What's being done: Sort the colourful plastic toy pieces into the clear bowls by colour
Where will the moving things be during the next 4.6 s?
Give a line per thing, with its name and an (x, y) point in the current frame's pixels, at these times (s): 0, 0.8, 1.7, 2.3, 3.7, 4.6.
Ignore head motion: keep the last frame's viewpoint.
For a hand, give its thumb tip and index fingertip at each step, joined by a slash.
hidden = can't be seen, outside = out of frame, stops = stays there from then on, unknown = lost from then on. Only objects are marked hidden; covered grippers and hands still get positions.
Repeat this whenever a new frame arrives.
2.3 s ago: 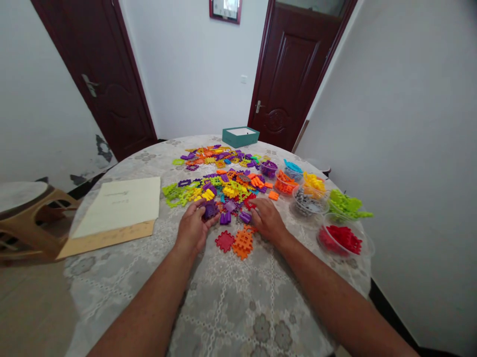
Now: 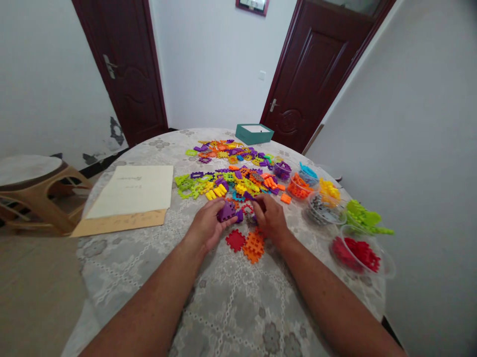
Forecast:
bunch of flat purple pieces: (227, 210) (230, 208) (217, 208) (228, 212) (242, 205) (290, 164)
left hand: (226, 204)/(226, 199) (229, 207)/(227, 195) (216, 197)/(216, 195) (225, 201)/(228, 199) (232, 207)/(230, 194) (228, 201)/(229, 200)
right hand: (254, 204)/(252, 202) (235, 209)/(235, 203) (238, 236)/(239, 227) (239, 215)/(232, 207) (246, 202)/(246, 196) (295, 160)/(299, 159)

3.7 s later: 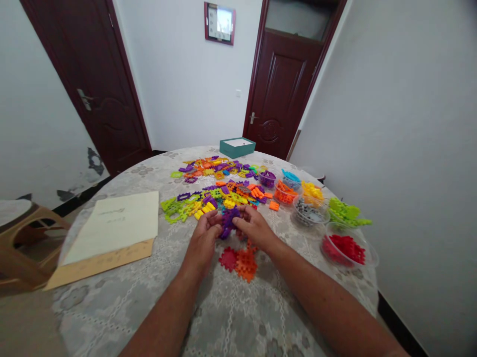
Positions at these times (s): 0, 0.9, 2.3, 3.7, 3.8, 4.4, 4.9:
bunch of flat purple pieces: (229, 222) (274, 173) (277, 175) hidden hidden hidden hidden
purple ridged piece: (227, 233) (227, 233) (228, 232) (262, 204) (266, 187) (265, 176) hidden
purple ridged piece: hidden (248, 230) (251, 224) (265, 206) (268, 189) (265, 177) hidden
left hand: (221, 225)/(219, 212) (217, 220)/(218, 218) (226, 239)/(230, 231) (245, 252)/(242, 237) (246, 253)/(242, 238) (240, 255)/(241, 244) (243, 278)/(244, 256)
right hand: (235, 218)/(234, 211) (278, 169)/(281, 167) (250, 227)/(248, 226) (257, 205)/(255, 201) (262, 192)/(261, 187) (269, 176)/(267, 174) (259, 244)/(257, 239)

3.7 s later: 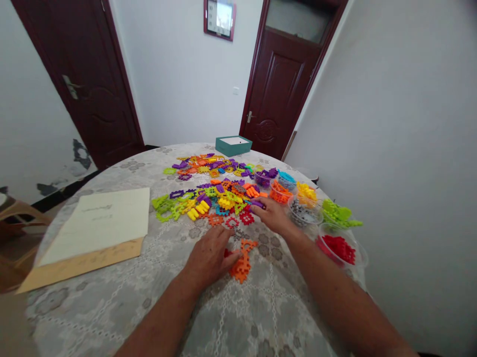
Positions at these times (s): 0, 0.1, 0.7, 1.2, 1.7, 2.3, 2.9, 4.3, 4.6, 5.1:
purple ridged piece: (257, 203) (261, 187) (260, 176) hidden hidden hidden hidden hidden hidden hidden
purple ridged piece: (260, 205) (263, 189) (261, 177) hidden hidden hidden hidden hidden hidden hidden
bunch of flat orange pieces: (241, 267) (241, 267) (241, 267) (241, 264) (243, 252) (242, 248) (240, 244) (236, 233) (238, 234) (280, 185)
left hand: (238, 252)/(236, 236) (239, 253)/(236, 238) (233, 255)/(234, 244) (235, 278)/(237, 255) (235, 262)/(235, 252) (236, 256)/(233, 250) (233, 252)/(231, 243) (233, 239)/(232, 224) (233, 241)/(232, 228) (227, 257)/(230, 239)
right hand: (252, 205)/(250, 200) (257, 191)/(256, 186) (265, 175)/(262, 173) (253, 244)/(251, 239) (252, 247)/(254, 241) (250, 246)/(246, 242) (249, 241)/(245, 238) (242, 236)/(240, 232) (243, 238)/(241, 233) (284, 185)/(286, 184)

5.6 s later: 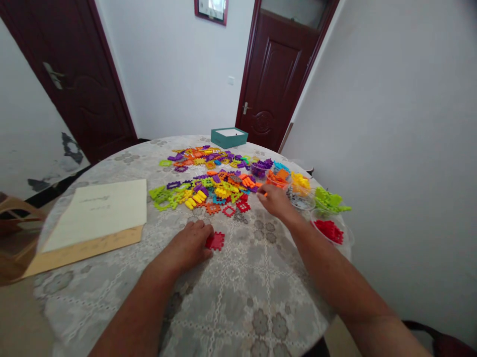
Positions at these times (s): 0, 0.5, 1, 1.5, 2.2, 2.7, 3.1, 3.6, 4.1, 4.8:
solid red toothed piece: (216, 241) (217, 236) (221, 222) (222, 223) (263, 210) (335, 217) (326, 225) hidden hidden hidden
red toothed frame piece: (243, 206) (242, 210) (235, 212) (228, 217) (265, 209) (337, 216) hidden hidden hidden hidden
grey toothed piece: (241, 218) (241, 218) (241, 218) (241, 218) (241, 218) (241, 218) (241, 218) (241, 218) (249, 210) (295, 195)
left hand: (207, 251)/(211, 243) (213, 242)/(211, 242) (220, 229)/(220, 217) (223, 232)/(223, 220) (227, 232)/(224, 219) (224, 233)/(223, 225) (223, 232)/(222, 225) (222, 234)/(223, 227) stops
right hand: (260, 193)/(259, 192) (247, 217)/(246, 213) (238, 218)/(234, 209) (226, 228)/(225, 221) (270, 211)/(265, 206) (344, 218)/(336, 212) (343, 217)/(331, 210) (253, 228)/(250, 219) (247, 213)/(249, 206) (302, 191)/(302, 184)

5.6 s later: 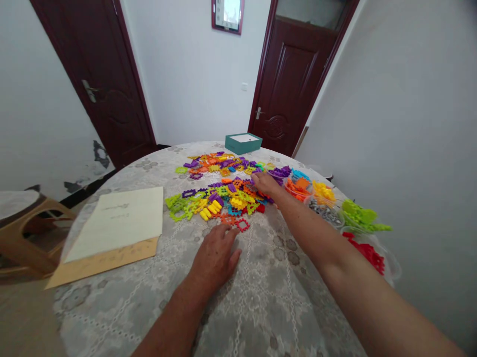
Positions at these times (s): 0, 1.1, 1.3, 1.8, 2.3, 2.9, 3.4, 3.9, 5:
heap of mixed colour pieces: (244, 191) (242, 224) (249, 223) (252, 233) (251, 240) stops
bunch of purple toothed pieces: hidden hidden hidden hidden hidden (273, 231) (278, 223) (277, 218) (229, 234)
left hand: (236, 251)/(241, 233) (235, 250)/(230, 225) (239, 251)/(234, 226) (243, 265)/(241, 228) (242, 260)/(241, 231) (231, 251)/(236, 230) (234, 246)/(237, 223) (233, 251)/(238, 233) (230, 231)/(227, 228)
right hand: (252, 175)/(253, 176) (248, 210)/(245, 207) (265, 203)/(267, 201) (263, 213)/(257, 212) (265, 200)/(265, 200) (273, 235)/(270, 225) (280, 221)/(280, 219) (282, 215)/(279, 213) (263, 241)/(262, 236)

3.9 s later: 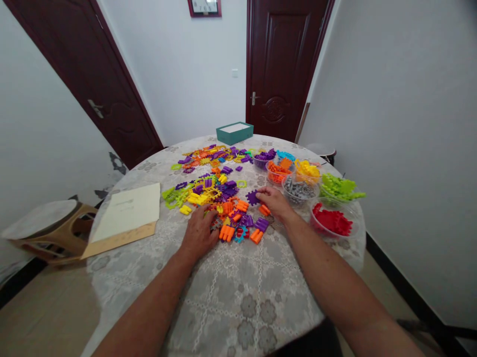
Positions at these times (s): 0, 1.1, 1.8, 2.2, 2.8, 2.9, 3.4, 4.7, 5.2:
bunch of purple toothed pieces: (253, 198) (206, 214) (218, 217) (205, 212) (206, 212) (207, 212) (216, 222) (257, 151) (258, 158)
left hand: (215, 228)/(218, 214) (205, 212)/(205, 210) (220, 223)/(222, 208) (205, 215)/(204, 204) (206, 213)/(204, 203) (206, 213)/(204, 202) (212, 215)/(217, 208) (197, 215)/(200, 209) (204, 219)/(210, 214)
right hand: (256, 195)/(257, 193) (239, 218)/(240, 214) (225, 219)/(226, 213) (235, 231)/(227, 227) (233, 236)/(226, 224) (234, 230)/(226, 218) (228, 227)/(215, 210) (259, 150)/(260, 150) (254, 153)/(259, 150)

